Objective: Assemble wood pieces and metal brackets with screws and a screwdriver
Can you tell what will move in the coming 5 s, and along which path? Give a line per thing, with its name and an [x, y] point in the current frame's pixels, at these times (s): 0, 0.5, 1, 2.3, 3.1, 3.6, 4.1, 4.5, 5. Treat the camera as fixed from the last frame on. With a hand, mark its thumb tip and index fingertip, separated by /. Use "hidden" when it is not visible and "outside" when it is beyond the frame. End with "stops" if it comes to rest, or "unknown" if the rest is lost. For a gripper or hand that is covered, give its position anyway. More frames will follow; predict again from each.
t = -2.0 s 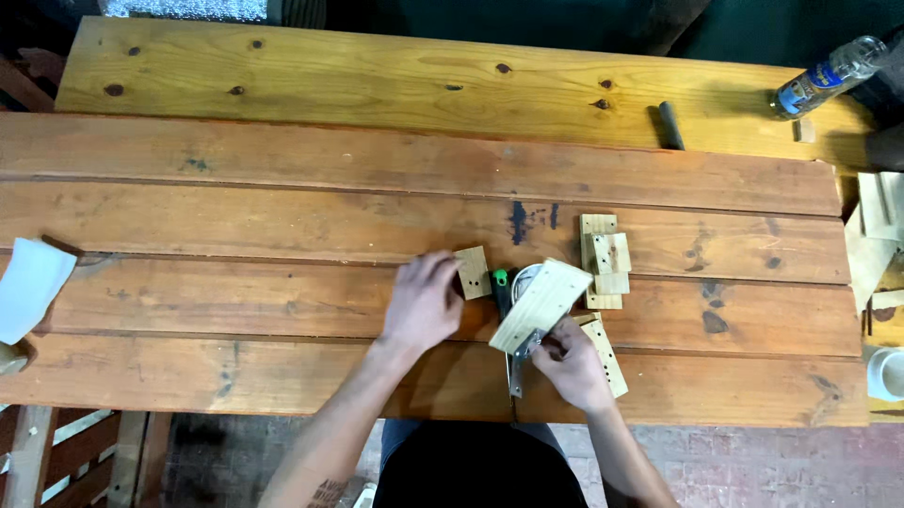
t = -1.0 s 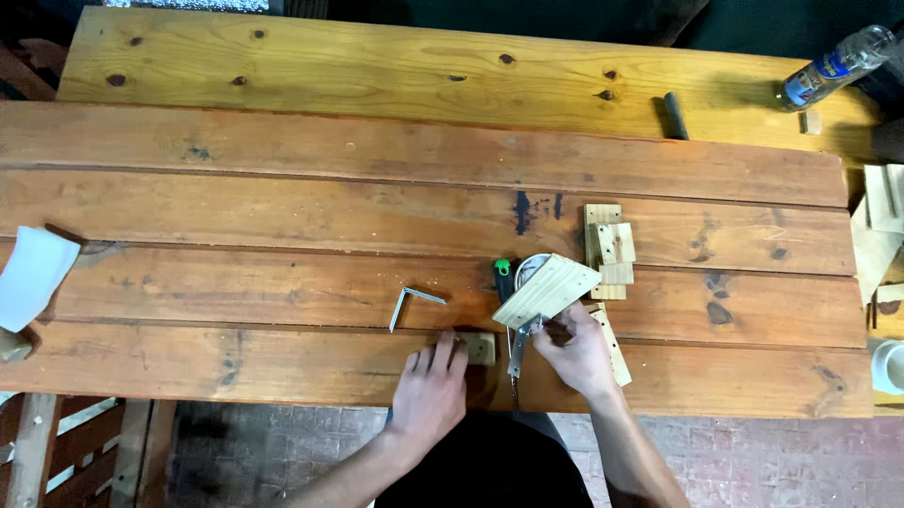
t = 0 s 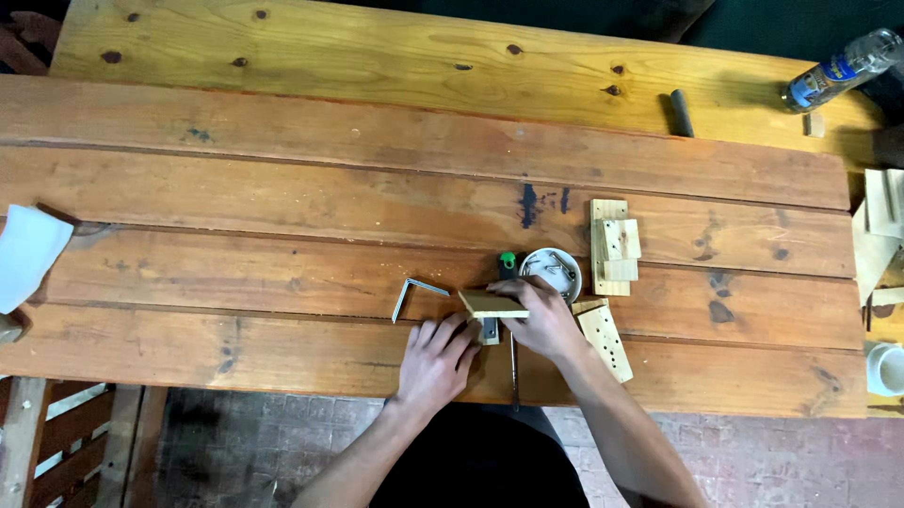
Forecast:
green and black screwdriver: [507, 270] [507, 270] [507, 270] [507, 270] [507, 270] [507, 270] [507, 270] [507, 270] [551, 286]
left hand: [479, 343]/[476, 330] [492, 350]/[467, 307] [496, 351]/[479, 320] [497, 344]/[493, 329] [497, 341]/[499, 321] [496, 342]/[497, 320] [499, 337]/[497, 328] stops
right hand: [501, 304]/[498, 288] [502, 305]/[501, 287] [507, 302]/[509, 291] [515, 304]/[508, 287] [534, 292]/[542, 290] [533, 311]/[532, 307] [507, 337]/[502, 341] [516, 330]/[517, 321] [524, 340]/[525, 328]

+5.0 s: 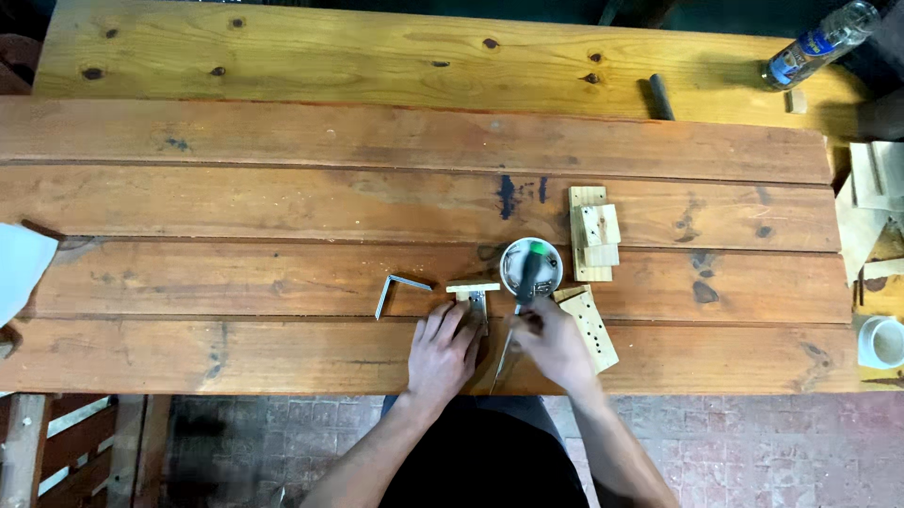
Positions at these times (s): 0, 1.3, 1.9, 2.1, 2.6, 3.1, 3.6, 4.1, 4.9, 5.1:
green and black screwdriver: [530, 275] [566, 361] [561, 368] [566, 355] [561, 348] [554, 342] [488, 259] stops
right hand: [506, 330]/[509, 319] [517, 340]/[515, 341] [506, 348]/[510, 344] [505, 339]/[509, 336] [500, 337]/[511, 335] [500, 337]/[506, 331] [494, 323]/[500, 311] [520, 292]/[515, 289] [520, 283]/[517, 282] [495, 307]/[496, 306]

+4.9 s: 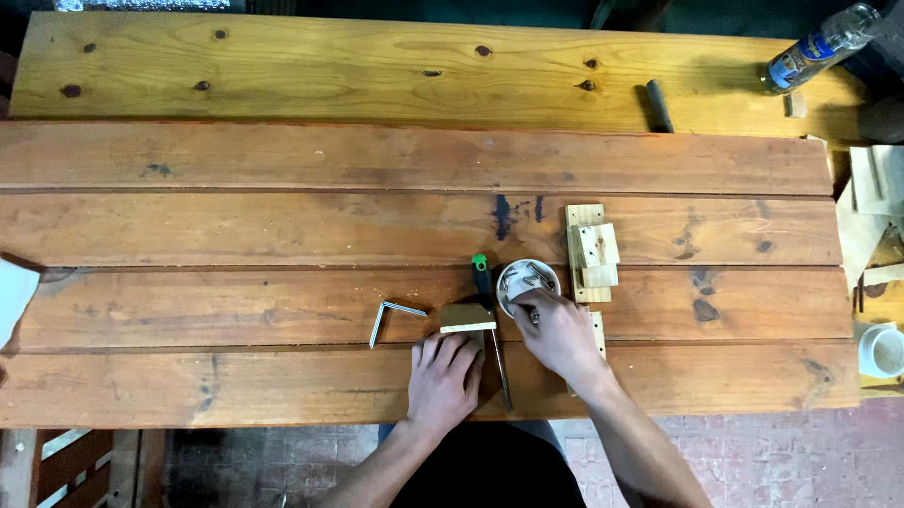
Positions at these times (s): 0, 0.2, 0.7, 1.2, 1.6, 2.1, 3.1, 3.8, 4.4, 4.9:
green and black screwdriver: [483, 282] [483, 282] [483, 282] [483, 282] [489, 281] [585, 364] [556, 377] [536, 374] [543, 356] [550, 340]
right hand: [517, 308]/[513, 307] [492, 332]/[492, 330] [481, 327]/[490, 334] [491, 329]/[502, 332] [496, 345]/[495, 339] [525, 350]/[531, 345] [503, 353]/[505, 357] [493, 353]/[495, 349] [496, 338]/[492, 334] [494, 336]/[498, 328]

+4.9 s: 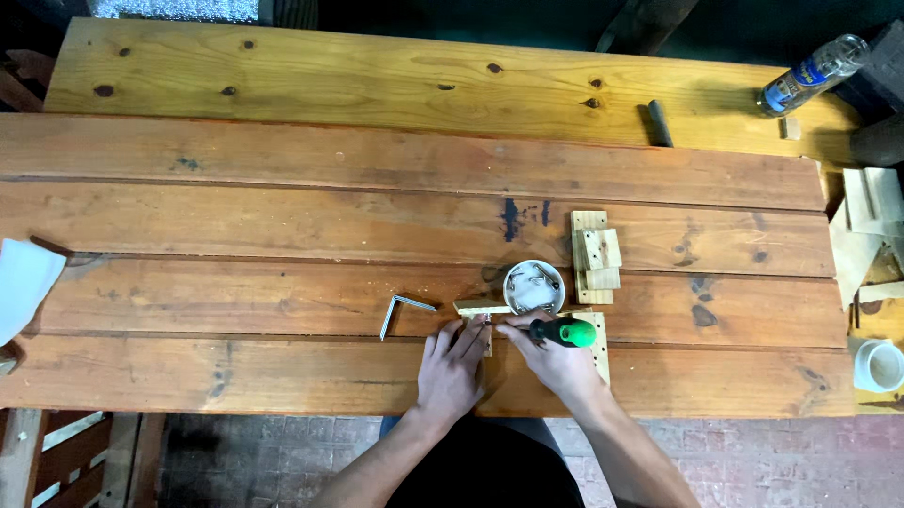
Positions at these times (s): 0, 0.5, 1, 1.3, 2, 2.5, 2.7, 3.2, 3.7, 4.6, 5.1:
long wooden board with attached metal bracket: [482, 308] [482, 306] [481, 309] [481, 308] [483, 309] [483, 308] [482, 309] [480, 309] [479, 309] [397, 352] [331, 296]
short wooden block with holes: [483, 337] [483, 336] [483, 338] [483, 338] [485, 339] [483, 338] [483, 338] [477, 338] [471, 337] [462, 311] [376, 257]
green and black screwdriver: [558, 332] [562, 332] [556, 358] [554, 349] [558, 334] [573, 286] [511, 256] [484, 270] stops
left hand: [479, 357]/[489, 327] [476, 356]/[489, 325] [475, 358]/[489, 327] [476, 355]/[489, 326] [477, 354]/[489, 325] [477, 353]/[488, 326] [480, 349]/[484, 333] [488, 325]/[487, 322] [420, 297]/[424, 298] [419, 330]/[419, 305] [341, 285]/[341, 257]
right hand: [503, 330]/[507, 323] [503, 328]/[511, 323] [502, 344]/[496, 335] [500, 335]/[500, 329] [500, 324]/[509, 323] [519, 323]/[521, 314] [506, 331]/[519, 325] [499, 340]/[506, 326] [472, 346]/[493, 335] [462, 327]/[463, 305] [385, 269]/[371, 255]

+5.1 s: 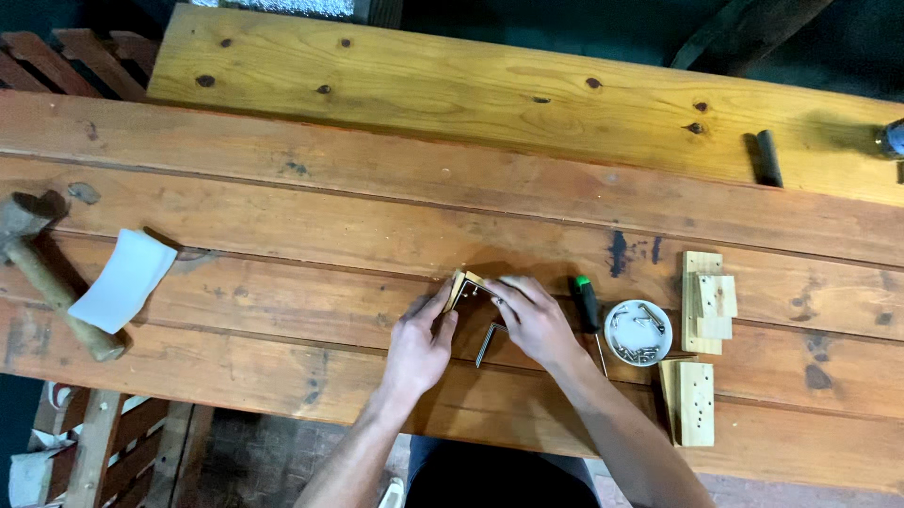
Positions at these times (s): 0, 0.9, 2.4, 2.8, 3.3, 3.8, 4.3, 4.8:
long wooden board with attached metal bracket: [439, 322] [456, 336] stops
short wooden block with holes: [486, 285] [510, 290] stops
long wooden board with several holes: [695, 404] hidden [712, 378] [595, 367] [578, 341] stops
short wooden block with holes: [716, 295] [716, 295] [677, 390] [571, 371] [563, 368] [564, 393] stops
metal L-shaped bracket: hidden hidden hidden hidden hidden hidden [500, 327] [559, 363]
left hand: [453, 312]/[453, 282] [652, 358]/[658, 343] [695, 440]/[690, 403] [580, 421]/[576, 388] [569, 419]/[561, 378] [572, 442]/[563, 399] [486, 360]/[483, 359] [544, 375]/[549, 375]
right hand: [495, 298]/[484, 284] [660, 354]/[671, 331] [714, 427]/[720, 414] [603, 413]/[605, 396] [584, 409]/[590, 381] [588, 432]/[591, 401] [554, 370]/[556, 357] [572, 374]/[566, 345]

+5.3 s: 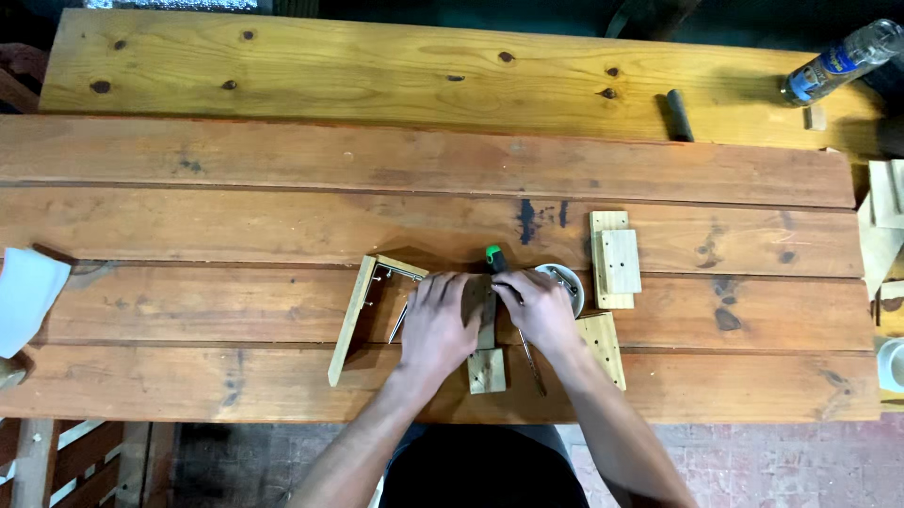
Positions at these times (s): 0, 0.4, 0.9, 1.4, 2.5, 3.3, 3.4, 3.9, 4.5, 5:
long wooden board with several holes: [483, 313] [488, 302] [485, 300] [516, 339] [503, 311] [507, 317] [507, 317] [496, 339] [492, 342] [518, 326]
metal L-shaped bracket: [486, 299] [493, 294] [499, 315] [524, 375] [495, 346] [495, 352] [495, 352] [476, 360] [474, 363] [485, 339]
left hand: [479, 308]/[466, 277] [502, 307]/[464, 269] [488, 326]/[484, 313] [489, 365]/[505, 348] [488, 335]/[489, 327] [489, 338]/[496, 327] [489, 339]/[496, 328] [480, 402]/[466, 387] [476, 393]/[468, 382] [485, 372]/[484, 343]
right hand: [497, 286]/[495, 283] [495, 280]/[491, 271] [536, 316]/[525, 289] [500, 360]/[501, 331] [493, 337]/[500, 316] [496, 331]/[500, 310] [496, 332]/[500, 311] [482, 345]/[481, 329] [481, 347]/[475, 334] [512, 334]/[518, 311]

